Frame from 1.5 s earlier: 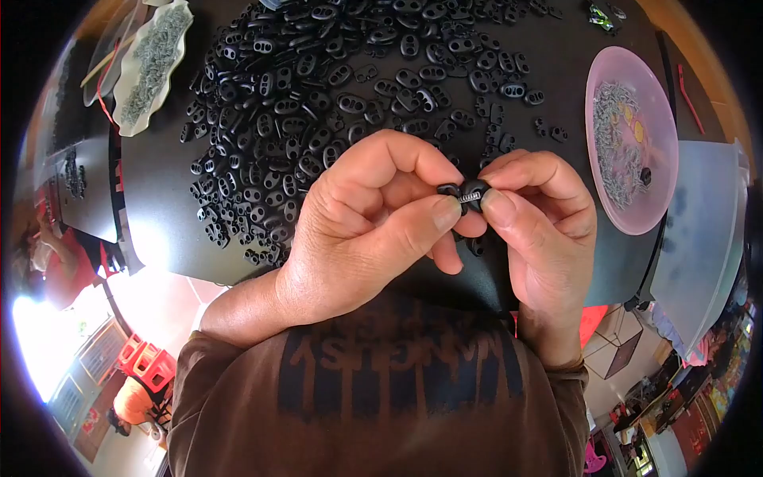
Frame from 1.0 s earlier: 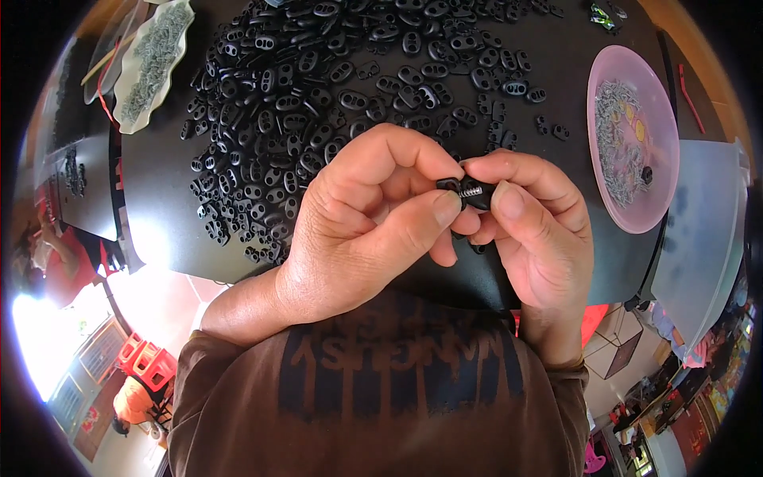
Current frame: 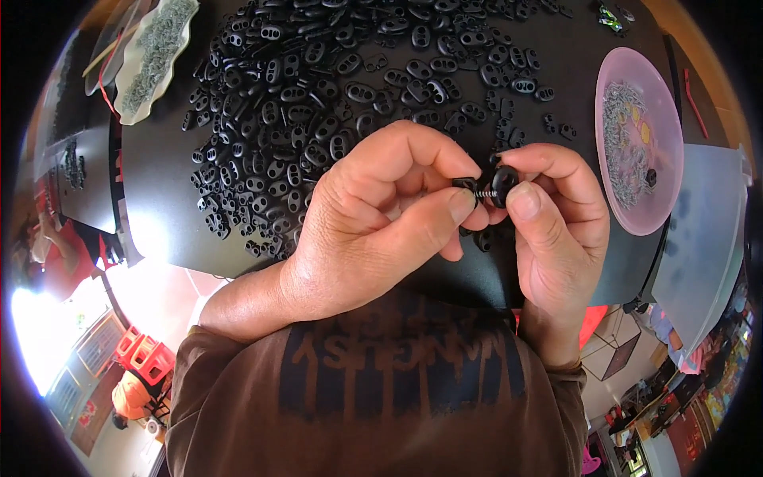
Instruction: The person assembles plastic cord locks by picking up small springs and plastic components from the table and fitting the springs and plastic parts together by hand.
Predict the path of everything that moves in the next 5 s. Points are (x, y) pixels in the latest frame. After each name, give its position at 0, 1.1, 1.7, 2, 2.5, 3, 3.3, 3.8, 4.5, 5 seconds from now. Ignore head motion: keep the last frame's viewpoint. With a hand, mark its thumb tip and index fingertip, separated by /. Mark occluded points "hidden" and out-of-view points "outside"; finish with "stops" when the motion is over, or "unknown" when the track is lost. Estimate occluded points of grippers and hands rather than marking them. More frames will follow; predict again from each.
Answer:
black cord lock plunger: (465, 186) (478, 191) (477, 190) (482, 199) (484, 212) hidden hidden hidden hidden hidden
black oval cord lock housing: (504, 186) (499, 185) (498, 180) (496, 185) (495, 201) (519, 225) hidden hidden hidden hidden
left hand: (456, 196)/(469, 170) (453, 207)/(471, 166) (461, 213)/(483, 147) (460, 214)/(482, 151) (465, 228)/(480, 176) (477, 260)/(497, 190) (428, 227)/(453, 186) (457, 196)/(478, 172) (538, 97)/(547, 85) (443, 209)/(454, 184)
right hand: (530, 194)/(516, 151) (509, 197)/(508, 165) (482, 221)/(511, 154) (480, 227)/(507, 151) (484, 232)/(495, 169) (517, 251)/(544, 188) unknown

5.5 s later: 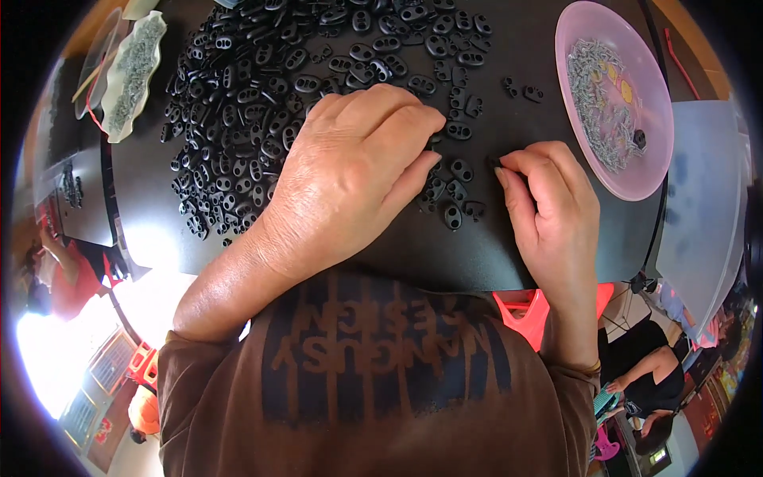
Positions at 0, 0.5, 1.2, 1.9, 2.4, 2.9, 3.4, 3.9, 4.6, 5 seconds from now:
black cord lock plunger: (494, 163) (489, 191) (447, 201) (443, 212) (444, 217) (447, 219) (452, 196) (449, 189) (456, 199) (455, 200)
small metal spring: hidden hidden hidden (632, 136) (638, 132) (637, 132) (521, 200) (469, 201) stops
left hand: (415, 155)/(429, 126) (464, 168)/(476, 184) (432, 210)/(461, 184) (430, 214)/(449, 197) (432, 220)/(449, 200) (435, 222)/(452, 203) (442, 199)/(446, 177) (438, 195)/(446, 170) (432, 207)/(452, 178) (431, 213)/(450, 184)
right hand: (511, 178)/(518, 169) (503, 197)/(511, 187) (631, 141)/(635, 133) (635, 149)/(637, 132) (649, 146)/(644, 117) (639, 147)/(651, 115) (537, 205)/(541, 162) (493, 207)/(497, 168) (487, 212)/(487, 174) (487, 215)/(489, 182)

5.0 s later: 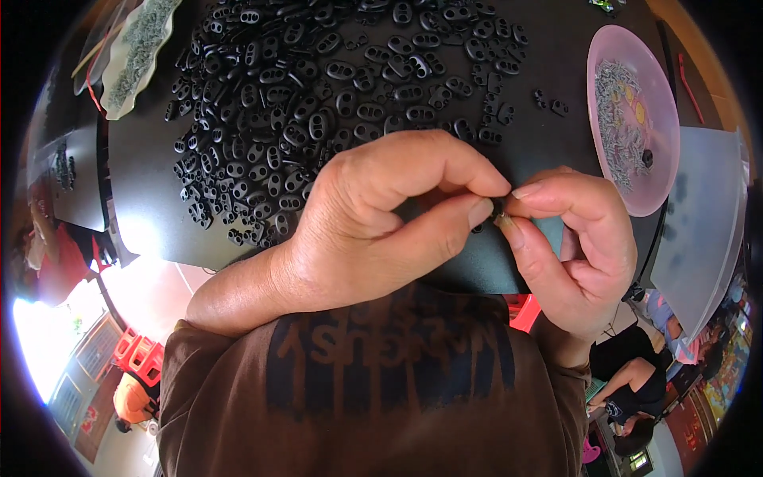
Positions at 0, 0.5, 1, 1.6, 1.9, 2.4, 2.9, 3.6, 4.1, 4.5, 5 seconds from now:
black cord lock plunger: (495, 207) (495, 215) (496, 200) (492, 204) (459, 158) (448, 144) (455, 155) (445, 147) (466, 169) (457, 159) (461, 165)
small metal spring: (503, 213) (500, 216) (511, 210) (490, 178) (478, 162) (474, 147) (478, 159) (470, 152) (489, 175) (480, 164) (483, 169)
black oval cord lock housing: (489, 137) (489, 137) (489, 137) (489, 137) (489, 137) (489, 131) (507, 161) (482, 170) (487, 170) (498, 171) (506, 174)
left hand: (468, 218)/(491, 191) (469, 215)/(493, 199) (468, 207)/(491, 174) (469, 211)/(488, 187) (437, 170)/(448, 138) (432, 154)/(436, 119) (439, 161)/(448, 128) (432, 154)/(439, 124) (450, 165)/(458, 137) (445, 161)/(452, 133) (453, 168)/(459, 140)
right hand: (519, 223)/(530, 194) (515, 226)/(526, 196) (514, 236)/(535, 200) (493, 211)/(505, 208) (513, 182)/(525, 169) (505, 149)/(511, 127) (539, 155)/(518, 115) (480, 193)/(491, 144) (501, 194)/(496, 141) (515, 180)/(522, 132) (517, 191)/(527, 149)

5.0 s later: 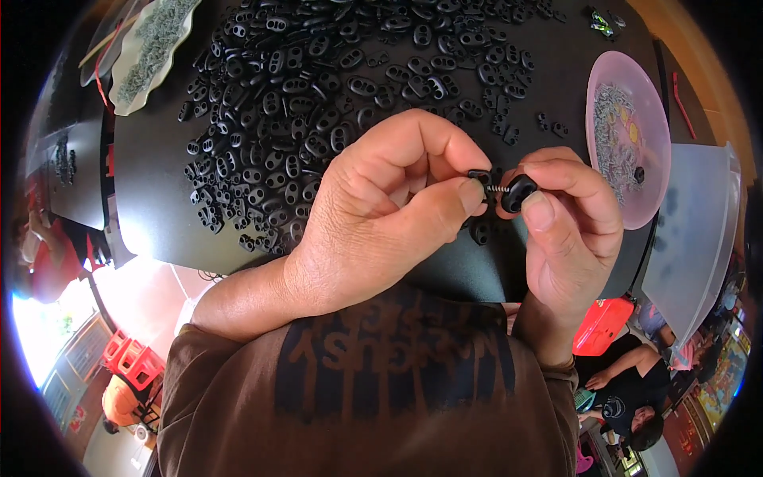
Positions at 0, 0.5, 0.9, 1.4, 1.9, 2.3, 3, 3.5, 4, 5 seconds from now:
black cord lock plunger: (479, 184) (485, 191) (489, 185) (493, 186) (491, 201) (493, 204) (486, 178) (485, 178) (493, 186) (499, 200)
black oval cord lock housing: (519, 193) (507, 193) (512, 185) (514, 182) (519, 178) (522, 179) (516, 177) (510, 175) (512, 172) (517, 184)
left hand: (472, 187)/(478, 162) (471, 200)/(482, 175) (470, 200)/(484, 167) (479, 202)/(497, 153) (460, 201)/(477, 175) (473, 213)/(495, 184) (477, 195)/(490, 165) (470, 195)/(484, 150) (476, 207)/(498, 136) (481, 217)/(499, 143)
right hand: (526, 207)/(536, 171) (521, 210)/(521, 174) (532, 199)/(521, 160) (530, 203)/(537, 163) (530, 196)/(537, 160) (544, 196)/(544, 160) (535, 196)/(532, 156) (526, 196)/(524, 161) (507, 220)/(519, 150) (533, 209)/(524, 156)

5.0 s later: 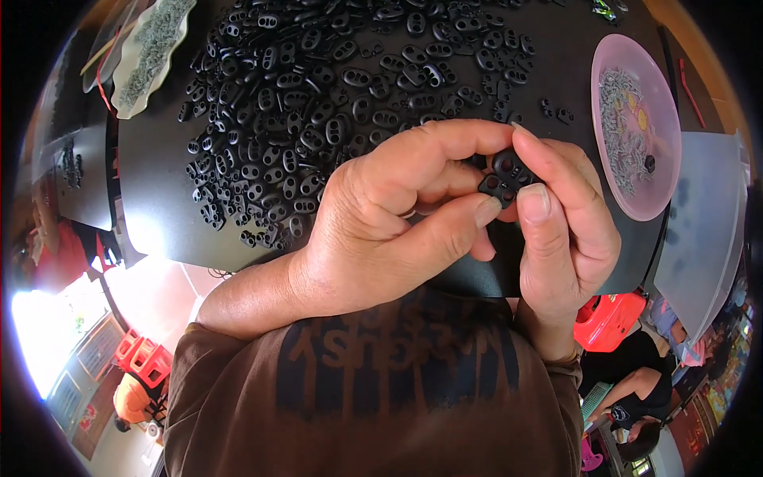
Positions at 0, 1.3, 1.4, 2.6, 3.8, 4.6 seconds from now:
black oval cord lock housing: (513, 169) (505, 181) (505, 181) (495, 184) hidden hidden
left hand: (478, 207)/(496, 128) (478, 211)/(489, 148) (478, 213)/(491, 155) (464, 216)/(471, 149) (455, 205)/(477, 176) (465, 213)/(488, 191)
right hand: (533, 197)/(521, 141) (517, 212)/(502, 145) (513, 209)/(503, 146) (495, 221)/(534, 163) (672, 177)/(669, 156) (656, 172)/(656, 164)

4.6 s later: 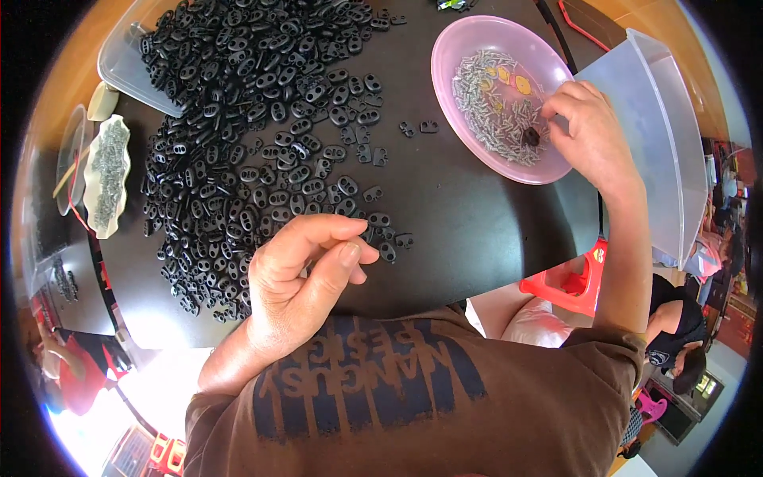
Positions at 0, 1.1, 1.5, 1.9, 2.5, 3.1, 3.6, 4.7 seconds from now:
black cord lock: (531, 137) (540, 127) (545, 119) (468, 170) (308, 221) (325, 218) hidden hidden
left hand: (347, 251)/(358, 227) (353, 249)/(367, 228) (356, 247)/(366, 225) (358, 246)/(368, 223) (326, 242)/(303, 187) (309, 229)/(313, 193) (311, 235)/(317, 206) (304, 224)/(312, 201)
right hand: (561, 125)/(557, 118) (548, 141)/(548, 130) (550, 134)/(547, 119) (506, 162)/(473, 137) (353, 197)/(330, 190) (390, 190)/(363, 169) (715, 168)/(722, 161) (417, 171)/(403, 148)

